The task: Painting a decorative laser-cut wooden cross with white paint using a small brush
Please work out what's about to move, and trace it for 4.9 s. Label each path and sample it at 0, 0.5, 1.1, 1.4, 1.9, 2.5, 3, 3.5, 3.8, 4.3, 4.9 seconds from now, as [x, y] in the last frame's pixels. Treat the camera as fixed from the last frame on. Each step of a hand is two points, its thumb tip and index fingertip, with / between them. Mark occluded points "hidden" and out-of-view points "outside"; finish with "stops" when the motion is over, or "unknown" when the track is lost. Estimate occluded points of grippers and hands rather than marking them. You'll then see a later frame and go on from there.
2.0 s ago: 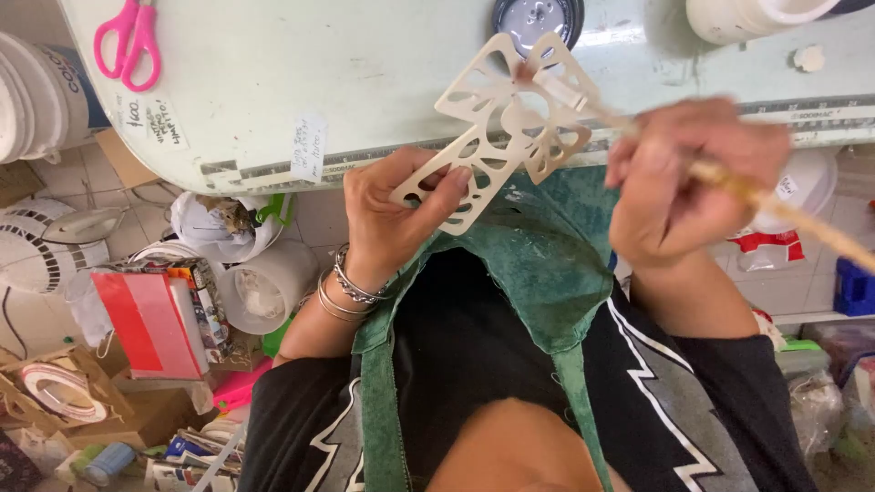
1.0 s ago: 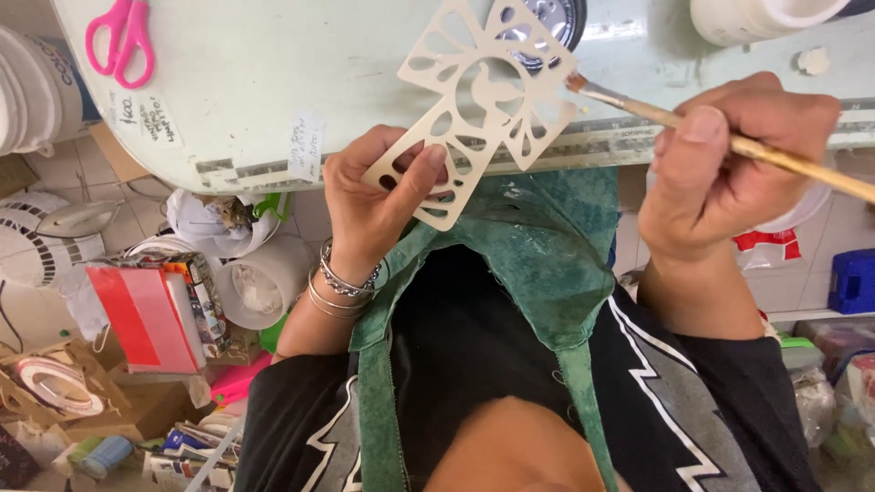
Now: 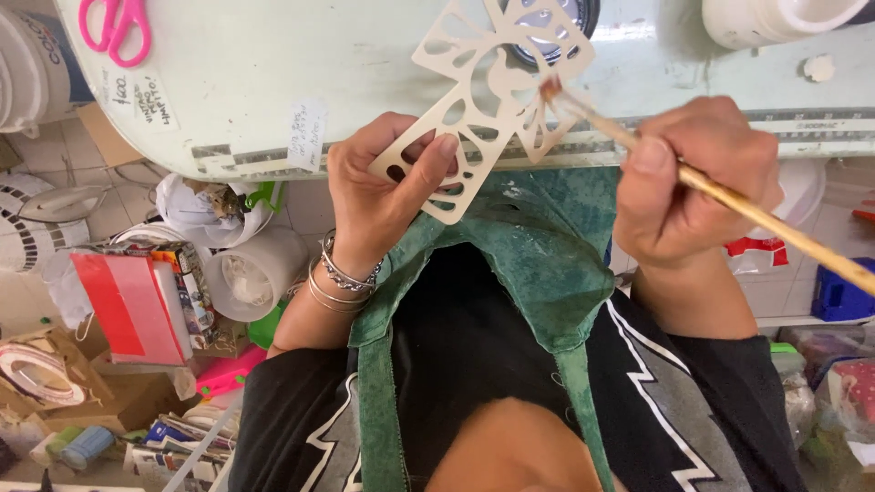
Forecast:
laser-cut wooden cross: [487, 104] [483, 99] [474, 96] [475, 94] [465, 88] [463, 84] [467, 83] [468, 82] [461, 76] [471, 87] [480, 91]
wooden-handled paintbrush: [719, 194] [725, 152] [770, 98] [740, 138] [724, 182] [712, 200] [685, 217] [691, 218] [696, 224] [699, 223] [704, 201]
left hand: [450, 139]/[445, 161] [450, 135]/[441, 157] [440, 132]/[440, 150] [438, 131]/[438, 153] [430, 123]/[430, 142] [427, 120]/[424, 143] [432, 117]/[432, 137] [432, 119]/[432, 136] [423, 116]/[424, 132] [437, 134]/[432, 147] [441, 132]/[443, 143]
right hand: [656, 141]/[659, 153] [680, 129]/[643, 135] [754, 71]/[747, 62] [726, 100]/[728, 100] [694, 144]/[710, 141] [660, 157]/[661, 162] [613, 179]/[603, 183] [615, 166]/[602, 186] [631, 182]/[612, 194] [630, 166]/[617, 171] [652, 167]/[642, 139]

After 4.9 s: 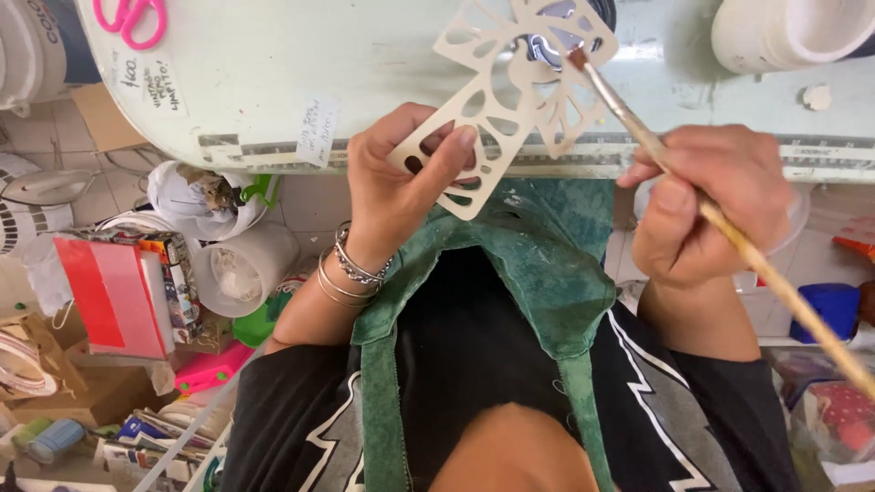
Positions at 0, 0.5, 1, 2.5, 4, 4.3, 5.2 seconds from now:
laser-cut wooden cross: [509, 98] [530, 113] [542, 116] [541, 101] [545, 89] [542, 90] [548, 122]
wooden-handled paintbrush: [719, 219] [774, 173] [757, 151] [739, 193] [641, 249] [687, 248] [706, 249]
left hand: [468, 135]/[467, 147] [489, 148]/[486, 163] [498, 155]/[491, 172] [503, 151]/[501, 145] [500, 152]/[497, 152] [502, 145]/[490, 153] [498, 159]/[494, 172]
right hand: [672, 182]/[661, 156] [758, 127]/[744, 125] [745, 97]/[740, 108] [720, 143]/[695, 140] [600, 192]/[619, 184] [665, 182]/[656, 176] [640, 188]/[623, 191]

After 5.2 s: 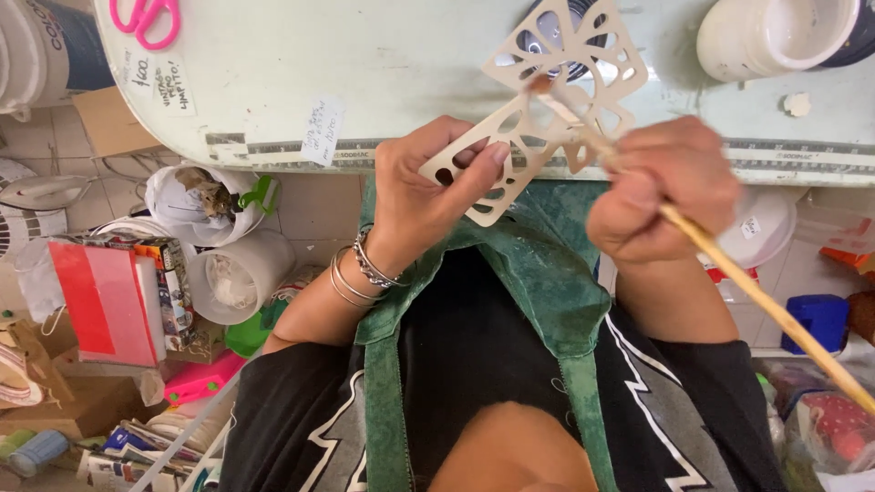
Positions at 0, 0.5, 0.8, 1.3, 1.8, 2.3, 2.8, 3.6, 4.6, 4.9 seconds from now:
laser-cut wooden cross: [547, 115] [536, 111] [529, 106] [527, 111] [529, 111] [527, 95] [530, 95] [526, 92] [519, 81] [515, 81]
wooden-handled paintbrush: [697, 235] [655, 218] [666, 204] [685, 199] [727, 104] [692, 187] [664, 189] [685, 196] [631, 241] [645, 251]
left hand: [499, 150]/[496, 164] [491, 145]/[488, 162] [487, 143]/[481, 159] [490, 150]/[480, 167] [490, 147]/[487, 163] [489, 142]/[487, 147] [494, 142]/[488, 145] [482, 136]/[485, 147] [478, 121]/[475, 111] [476, 123]/[473, 111]
right hand: [634, 176]/[618, 184] [617, 158]/[596, 175] [610, 152]/[587, 158] [622, 135]/[593, 142] [702, 61]/[683, 61] [644, 129]/[617, 136] [629, 132]/[631, 134] [626, 154]/[602, 147] [593, 202]/[600, 181] [587, 221]/[590, 213]

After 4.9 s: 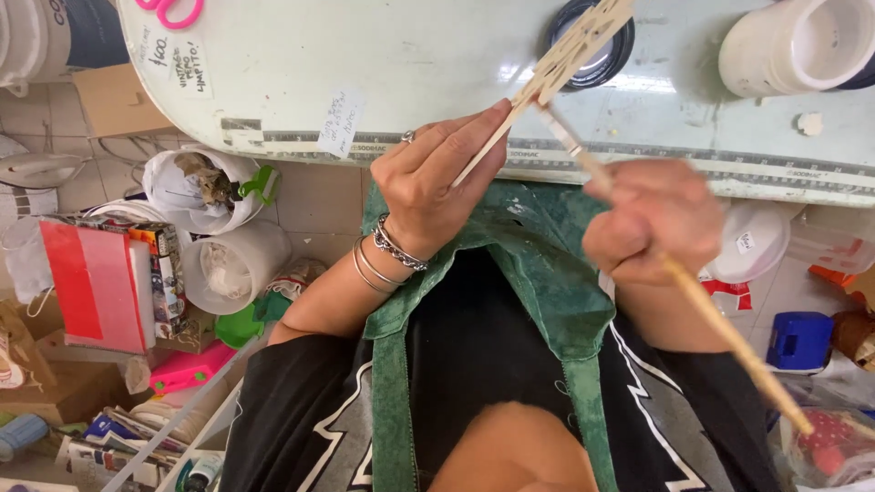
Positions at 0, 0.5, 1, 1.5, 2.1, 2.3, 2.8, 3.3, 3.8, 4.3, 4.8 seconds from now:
laser-cut wooden cross: [544, 85] [540, 82] [534, 79] [536, 84] [539, 92] [539, 93] [540, 99] [539, 100] [531, 93] [530, 123] [525, 117]
wooden-handled paintbrush: [664, 260] [617, 299] [670, 248] [644, 269] [785, 226] [718, 279] [780, 250] [794, 245] [721, 300] [804, 231] [812, 217]
left hand: [500, 124]/[501, 112] [499, 124]/[496, 115] [491, 129]/[494, 115] [491, 137]/[495, 125] [485, 155]/[486, 133] [481, 150]/[489, 135] [482, 149]/[488, 138] [479, 149]/[484, 136] [479, 149]/[484, 134] [482, 147]/[479, 144] [481, 149]/[469, 151]
right hand: [609, 228]/[610, 219] [565, 271]/[574, 279] [611, 201]/[624, 189] [613, 216]/[634, 217] [716, 166]/[730, 172] [661, 210]/[676, 206] [701, 183]/[715, 191] [696, 184]/[715, 183] [647, 226]/[652, 225] [738, 182]/[731, 172] [745, 165]/[741, 160]

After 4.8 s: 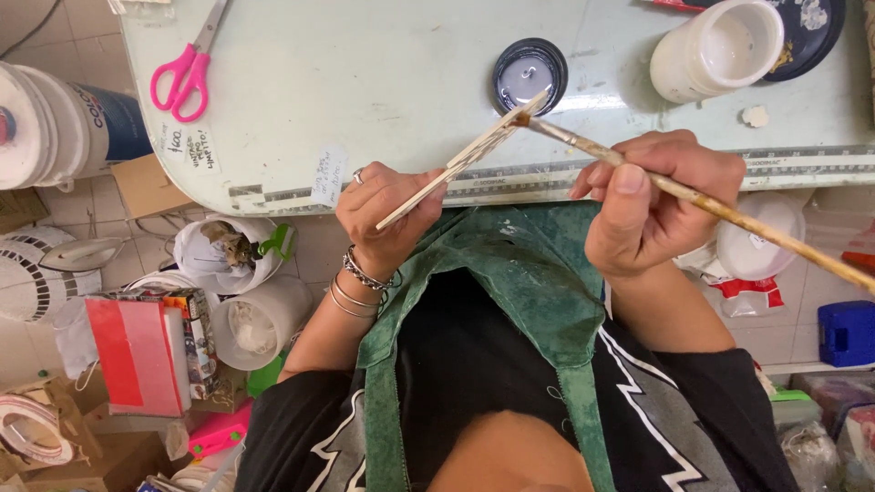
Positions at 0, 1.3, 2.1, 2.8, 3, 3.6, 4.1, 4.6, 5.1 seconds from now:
laser-cut wooden cross: [473, 150] [474, 156] [465, 153] [461, 153] [463, 154] [466, 154] [462, 153] [455, 141] [462, 133]
wooden-handled paintbrush: [700, 200] [698, 226] [712, 104] [714, 172] [690, 108] [679, 148] [712, 125] [701, 97] [694, 161]
left hand: [440, 182]/[430, 185] [443, 196]/[432, 197] [427, 189]/[415, 202] [420, 183]/[417, 191] [423, 184]/[418, 189] [427, 181]/[422, 190] [422, 181]/[416, 186] [413, 170]/[409, 170] [419, 163]/[418, 162]
right hand: [634, 165]/[638, 161] [614, 177]/[621, 189] [695, 92]/[695, 89] [664, 154]/[659, 154] [653, 97]/[647, 89] [623, 127]/[598, 133] [647, 111]/[636, 108] [681, 87]/[680, 92] [660, 149]/[661, 143]

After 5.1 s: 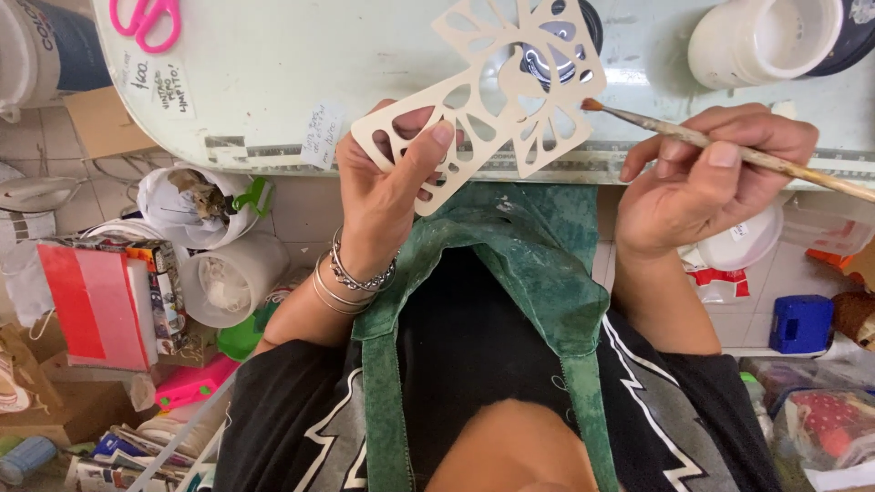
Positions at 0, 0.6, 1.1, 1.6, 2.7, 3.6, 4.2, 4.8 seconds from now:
laser-cut wooden cross: [495, 98] [491, 87] [486, 80] [500, 96] [507, 105] [514, 113] [506, 105] [507, 95]
wooden-handled paintbrush: [759, 159] [752, 140] [700, 228] [665, 190] [653, 178] [695, 133] [672, 224] [674, 266]
left hand: [442, 129]/[439, 128] [439, 123]/[437, 120] [444, 121]/[442, 125] [460, 131]/[455, 136] [470, 143]/[466, 142] [474, 149]/[471, 150] [470, 147]/[461, 158] [479, 158]/[469, 136]
right hand: [724, 140]/[721, 133] [727, 127]/[719, 127] [641, 186]/[646, 193] [616, 157]/[606, 147] [577, 126]/[569, 121] [656, 86]/[654, 80] [599, 172]/[585, 177] [590, 223]/[590, 229]

